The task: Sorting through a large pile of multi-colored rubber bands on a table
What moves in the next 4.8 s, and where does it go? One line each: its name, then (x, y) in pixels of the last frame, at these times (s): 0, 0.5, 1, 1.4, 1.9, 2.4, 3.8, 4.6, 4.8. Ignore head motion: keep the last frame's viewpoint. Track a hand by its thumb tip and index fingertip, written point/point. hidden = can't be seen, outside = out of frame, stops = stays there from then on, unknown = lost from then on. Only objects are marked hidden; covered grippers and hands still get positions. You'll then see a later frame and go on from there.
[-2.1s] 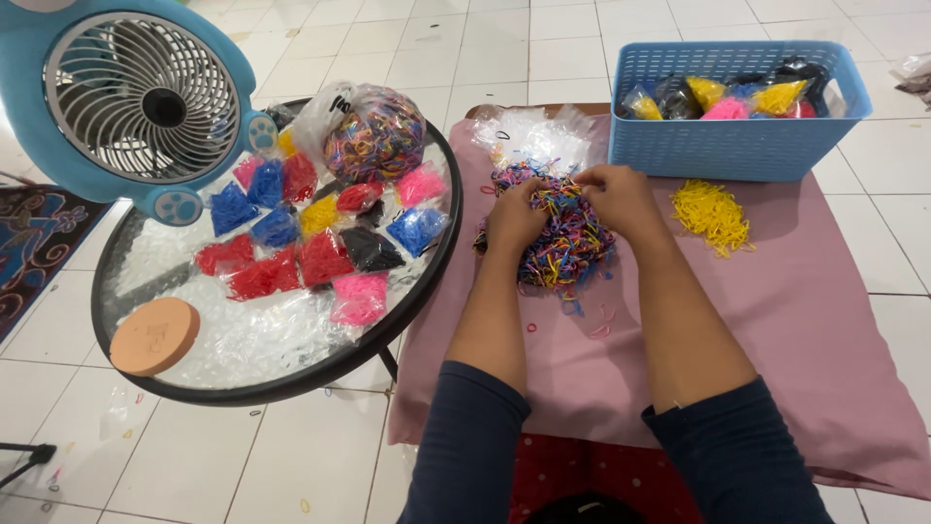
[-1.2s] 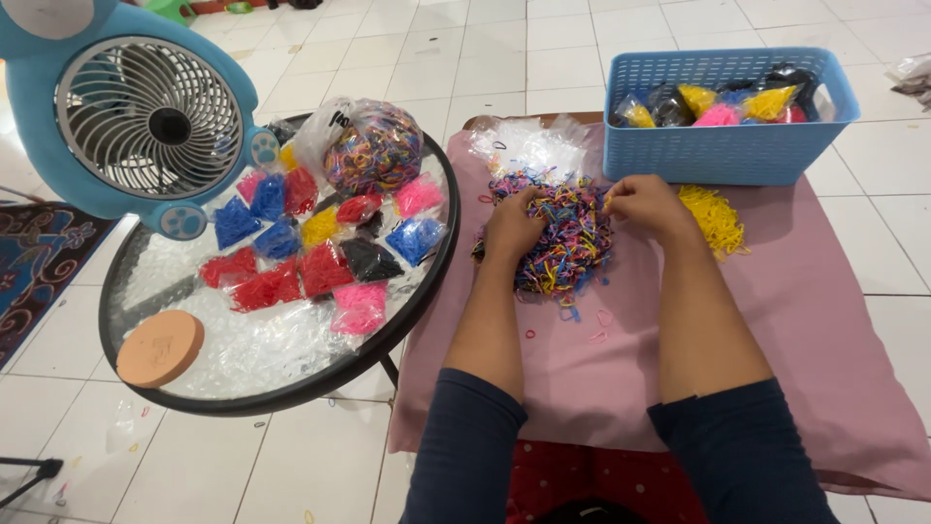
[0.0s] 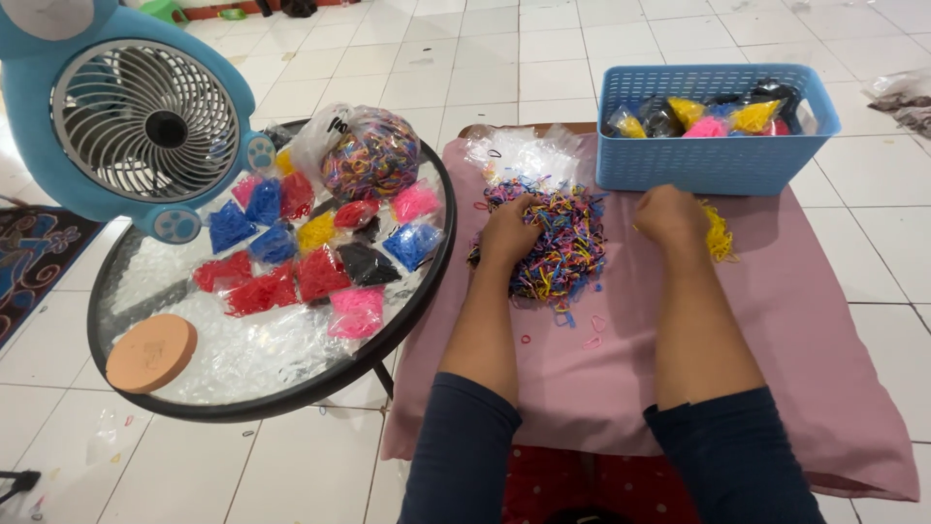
left hand: (547, 222)/(543, 207) (545, 223)/(543, 209) (550, 226)/(546, 211) (547, 223)/(544, 207) (547, 224)/(547, 208) (551, 226)/(550, 209) (553, 220)/(559, 208) (567, 237)/(564, 207) (559, 234)/(558, 206)
right hand: (644, 212)/(635, 210) (620, 212)/(612, 212) (611, 212)/(606, 210) (586, 211)/(581, 206) (593, 212)/(586, 203) (565, 201)/(551, 199) (661, 219)/(658, 222) (560, 271)/(554, 260) (562, 266)/(560, 255)

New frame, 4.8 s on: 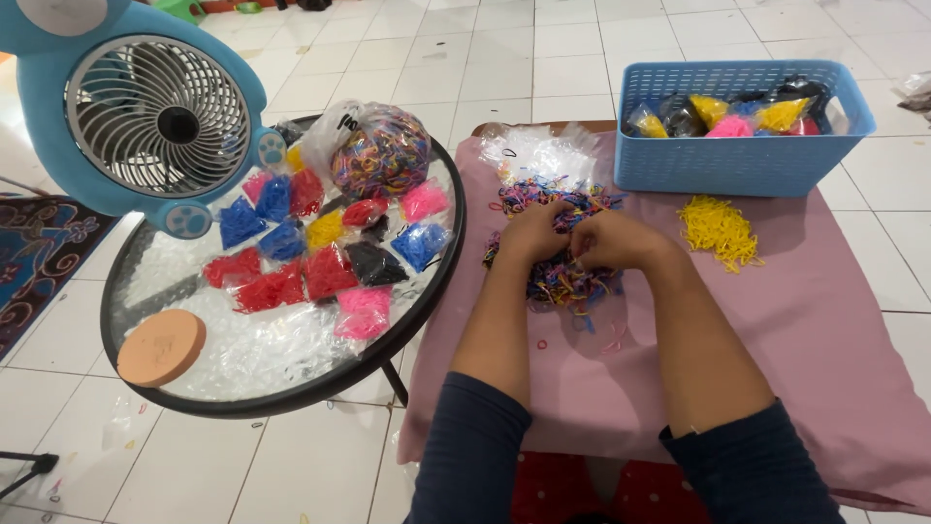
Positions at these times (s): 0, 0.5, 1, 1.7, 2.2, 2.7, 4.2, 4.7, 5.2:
left hand: (573, 234)/(573, 206) (569, 233)/(567, 206) (564, 233)/(565, 206) (560, 230)/(566, 206) (561, 231)/(564, 206) (559, 230)/(565, 206) (565, 226)/(569, 205) (566, 230)/(571, 210) (598, 244)/(590, 205)
right hand: (576, 267)/(574, 256) (607, 251)/(609, 238) (604, 240)/(604, 245) (683, 214)/(672, 200) (611, 205)/(605, 193) (601, 202)/(591, 187) (601, 198)/(594, 192) (676, 205)/(669, 196) (604, 227)/(604, 224)

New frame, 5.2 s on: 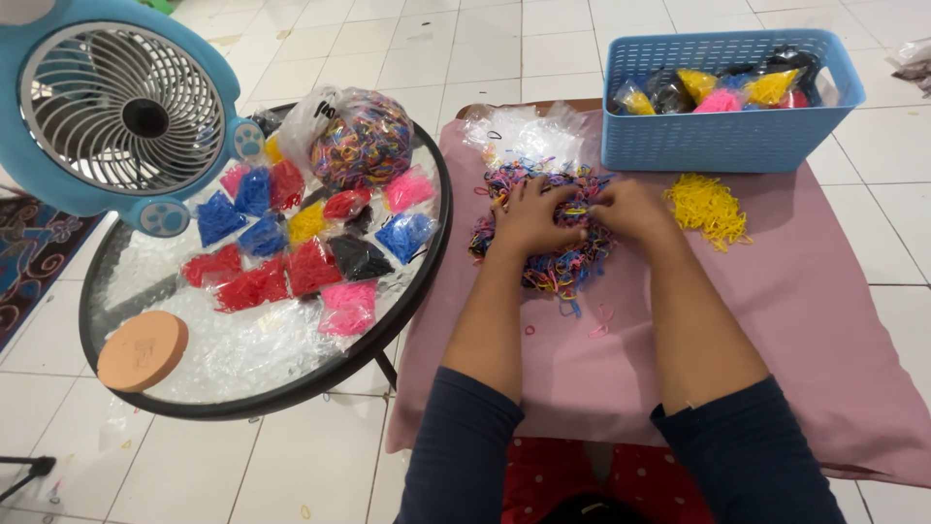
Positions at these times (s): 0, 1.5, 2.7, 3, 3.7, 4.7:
left hand: (586, 230)/(577, 189) (549, 215)/(546, 189) (547, 211)/(542, 189) (547, 211)/(542, 188) (545, 208)/(542, 180) (547, 213)/(547, 188)
right hand: (593, 211)/(593, 208) (605, 185)/(609, 183) (557, 240)/(554, 235) (554, 244)/(553, 237) (567, 191)/(566, 180) (645, 182)/(648, 182)

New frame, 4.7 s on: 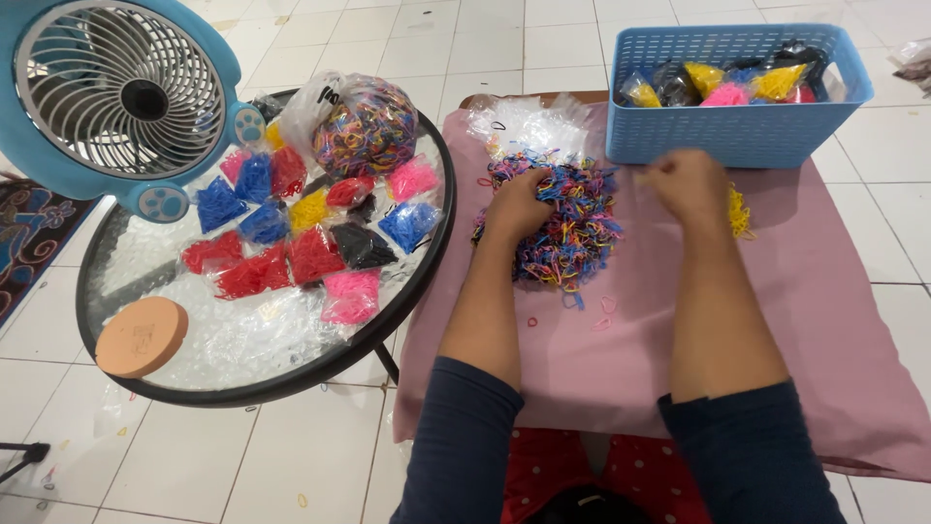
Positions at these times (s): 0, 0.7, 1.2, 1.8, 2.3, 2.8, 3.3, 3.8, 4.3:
left hand: (552, 204)/(552, 179) (567, 201)/(567, 175) (591, 232)/(582, 193) (556, 207)/(557, 191) (557, 205)/(559, 187) (557, 196)/(558, 174) (585, 199)/(576, 172) (581, 224)/(580, 206) (556, 201)/(562, 181)
right hand: (650, 174)/(654, 174) (673, 183)/(667, 181) (675, 184)/(669, 182) (591, 192)/(589, 184) (562, 212)/(561, 199) (602, 187)/(603, 179) (598, 172)/(596, 164) (645, 184)/(641, 177) (585, 205)/(580, 201)

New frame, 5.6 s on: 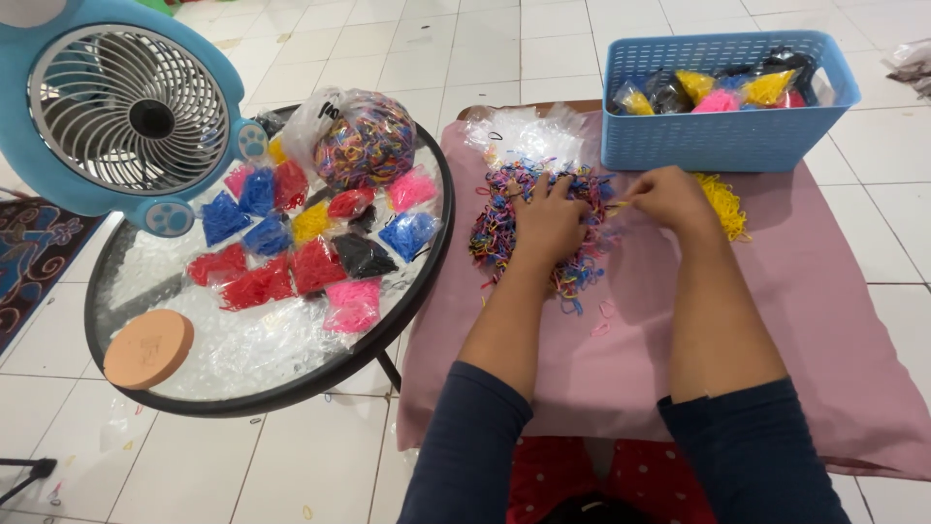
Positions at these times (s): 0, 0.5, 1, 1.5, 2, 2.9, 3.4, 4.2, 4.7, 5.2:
left hand: (586, 227)/(585, 216) (588, 210)/(587, 193) (577, 200)/(576, 191) (547, 175)/(538, 170) (535, 169)/(532, 172) (530, 167)/(528, 170) (556, 178)/(538, 176) (563, 226)/(567, 193) (560, 213)/(562, 184) (564, 212)/(566, 193)
right hand: (630, 202)/(626, 198) (631, 205)/(622, 203) (672, 184)/(664, 180) (602, 213)/(598, 215) (564, 214)/(558, 201) (554, 192)/(557, 185) (674, 179)/(668, 180) (591, 203)/(584, 198) (557, 200)/(555, 185) (567, 188)/(566, 181)

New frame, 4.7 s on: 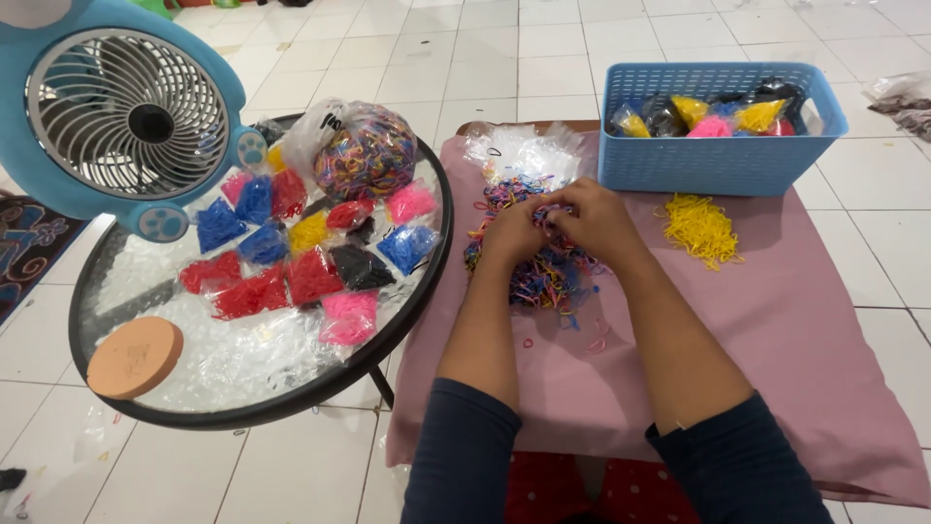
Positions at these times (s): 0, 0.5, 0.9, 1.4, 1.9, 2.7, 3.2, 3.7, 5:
left hand: (550, 230)/(553, 201) (554, 229)/(556, 211) (551, 233)/(549, 215) (546, 220)/(538, 205) (537, 206)/(525, 197) (557, 230)/(553, 202) (574, 209)/(575, 189) (564, 238)/(545, 197) (548, 231)/(546, 208)
right hand: (547, 217)/(545, 203) (557, 206)/(557, 199) (655, 216)/(652, 215) (645, 214)/(639, 214) (544, 244)/(543, 231) (672, 213)/(671, 213) (658, 208)/(650, 199) (593, 214)/(581, 205) (544, 211)/(546, 201)

